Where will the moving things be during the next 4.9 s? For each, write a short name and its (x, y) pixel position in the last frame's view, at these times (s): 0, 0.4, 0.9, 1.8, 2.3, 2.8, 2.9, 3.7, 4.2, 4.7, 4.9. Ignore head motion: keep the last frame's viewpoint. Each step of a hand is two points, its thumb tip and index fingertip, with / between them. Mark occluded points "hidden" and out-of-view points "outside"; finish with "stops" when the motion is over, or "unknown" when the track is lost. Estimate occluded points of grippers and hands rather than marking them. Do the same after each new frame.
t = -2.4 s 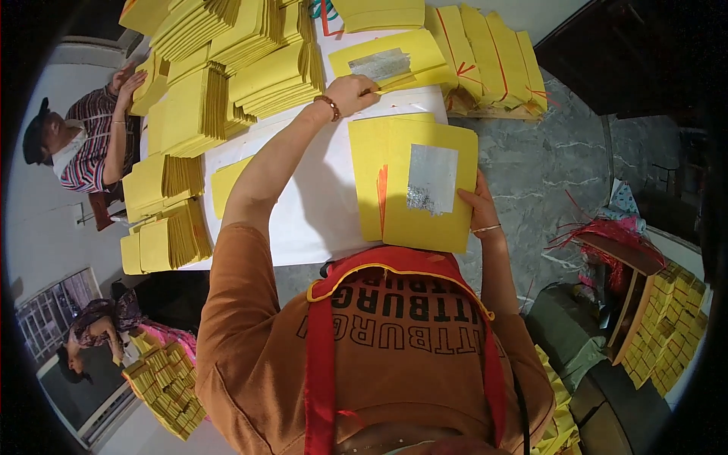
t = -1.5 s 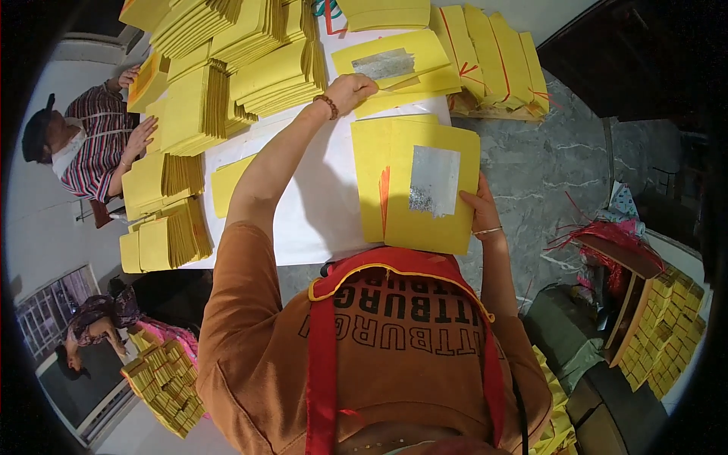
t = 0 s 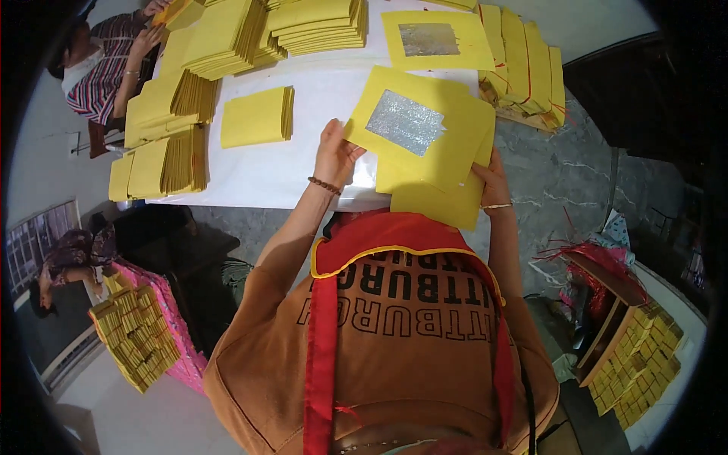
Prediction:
bunch of yellow paper sheets with silver foil: (444, 188) (434, 162) (472, 153) (413, 142) (405, 143) (410, 141) (414, 143) (435, 110) (440, 89) (416, 88) (397, 119)
yellow paper sheet with silver foil: (409, 125) (382, 95) (383, 119) (403, 141) (392, 145) (410, 141) (414, 143) (435, 110) (440, 89) (416, 88) (397, 119)
left hand: (341, 127)/(342, 118) (324, 80)/(322, 69) (328, 67)/(336, 50) (354, 90)/(358, 77) (360, 106)/(355, 81) (368, 128)/(349, 89) (380, 140)/(363, 98) (403, 120)/(388, 82) (401, 100)/(395, 73) (379, 86)/(377, 63) (365, 106)/(364, 90)
right hand: (472, 164)/(479, 138) (465, 158)/(470, 134) (498, 166)/(500, 146) (436, 144)/(433, 123) (455, 122)/(450, 103) (444, 132)/(439, 114) (453, 132)/(448, 115) (463, 134)/(477, 108) (460, 118)/(479, 92) (460, 128)/(461, 109) (432, 147)/(435, 122)

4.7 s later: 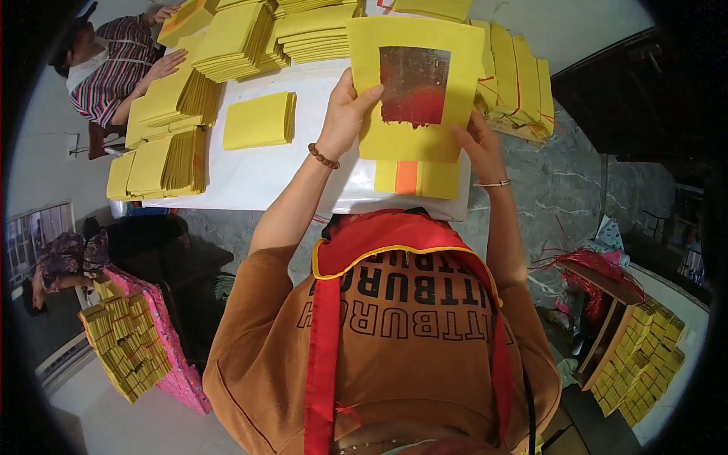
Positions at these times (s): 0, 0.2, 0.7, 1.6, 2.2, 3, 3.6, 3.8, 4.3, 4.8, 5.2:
bunch of yellow paper sheets with silver foil: (414, 90) (396, 121) (347, 147) (418, 156) (419, 138) (416, 138) (413, 139) (416, 133) (416, 142) (417, 149) (306, 100)
yellow paper sheet with silver foil: (414, 90) (395, 121) (347, 148) (417, 151) hidden hidden hidden hidden hidden hidden hidden
left hand: (380, 87)/(378, 67) (366, 109)/(364, 94) (317, 149)/(313, 133) (388, 176)/(397, 163) (384, 143)/(384, 140) (383, 142)/(378, 140) (429, 171)/(438, 145) (426, 167)/(438, 142) (419, 159)/(422, 133) (422, 166)/(433, 145) (308, 122)/(317, 99)
right hand: (454, 126)/(455, 110) (428, 147)/(431, 124) (381, 170)/(383, 145) (463, 183)/(462, 165) (448, 157)/(449, 145) (443, 158)/(451, 142) (440, 161)/(450, 144) (421, 182)/(432, 155) (412, 194)/(419, 168) (490, 158)/(487, 139) (502, 161)/(500, 150)

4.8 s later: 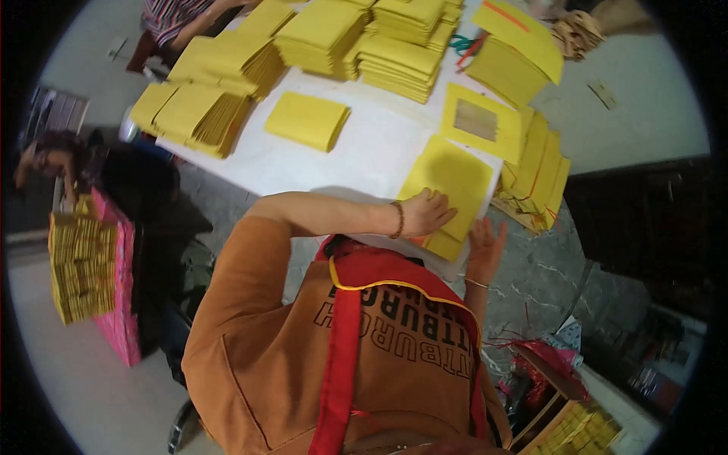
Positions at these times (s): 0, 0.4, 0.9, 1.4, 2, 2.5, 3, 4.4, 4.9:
bunch of yellow paper sheets with silver foil: (438, 208) (369, 126) (308, 119) (310, 117) stops
bunch of yellow paper sheets with orange stripe: (453, 180) (453, 180) (453, 180) (453, 180) (442, 199) (434, 191) (436, 194) (431, 191) (431, 191)
left hand: (434, 223)/(452, 209) (357, 144)/(376, 129) (297, 134)/(317, 117) (294, 140)/(315, 119) (417, 209)/(432, 204) (435, 196)/(437, 193) (434, 187)/(433, 194) (426, 178)/(430, 185) (428, 179)/(431, 184)
right hand: (496, 238)/(498, 221) (504, 243)/(504, 233) (488, 237)/(490, 230) (474, 235)/(476, 226) (463, 240)/(465, 230) (415, 239)/(424, 220) (456, 226)/(452, 213) (478, 217)/(475, 204) (475, 217)/(462, 206)

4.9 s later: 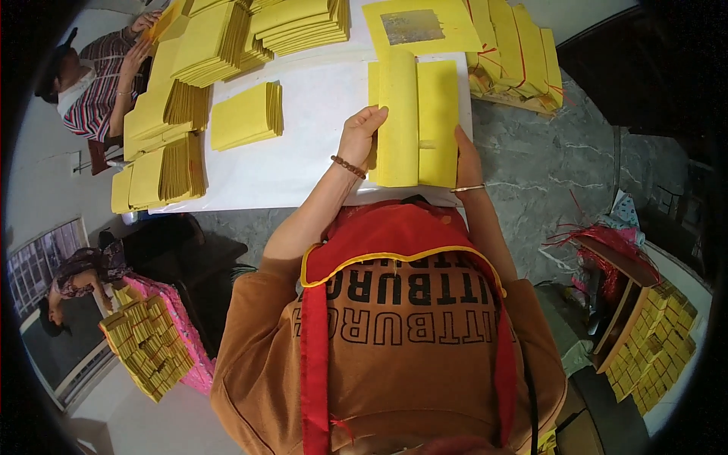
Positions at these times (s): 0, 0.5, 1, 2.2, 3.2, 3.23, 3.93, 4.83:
bunch of yellow paper sheets with orange stripe: (400, 118) (399, 119) (397, 117) (418, 121) stops
left hand: (384, 110)/(391, 113) (380, 109)/(386, 112) (375, 107)/(384, 110) (395, 178)/(402, 155) (386, 150)/(386, 147) (386, 150)/(386, 146) (376, 143)/(380, 134) (392, 180)/(400, 156)
right hand: (458, 125)/(440, 119) (477, 128)/(472, 112) (467, 130)/(452, 118) (451, 134)/(463, 116) (460, 128)/(447, 121) (461, 127)/(446, 122) (459, 164)/(461, 146) (464, 156)/(460, 143)

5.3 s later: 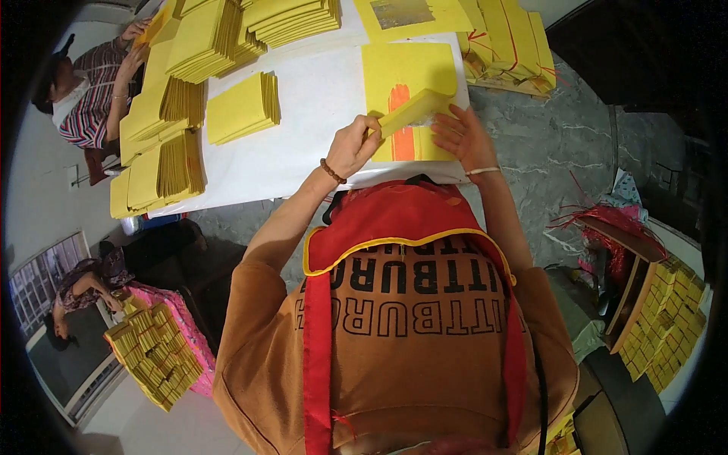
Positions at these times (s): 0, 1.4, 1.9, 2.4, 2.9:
bunch of yellow paper sheets with orange stripe: (412, 98) (402, 100) (400, 103) (397, 104) (405, 109)
left hand: (378, 135)/(373, 128) (359, 99)/(334, 68) (430, 116)/(414, 95) (419, 111)/(415, 98) (412, 103)/(414, 98)
right hand: (469, 108)/(454, 104) (444, 99)/(430, 86) (417, 130)/(424, 90) (446, 97)/(415, 85) (456, 104)/(423, 98)

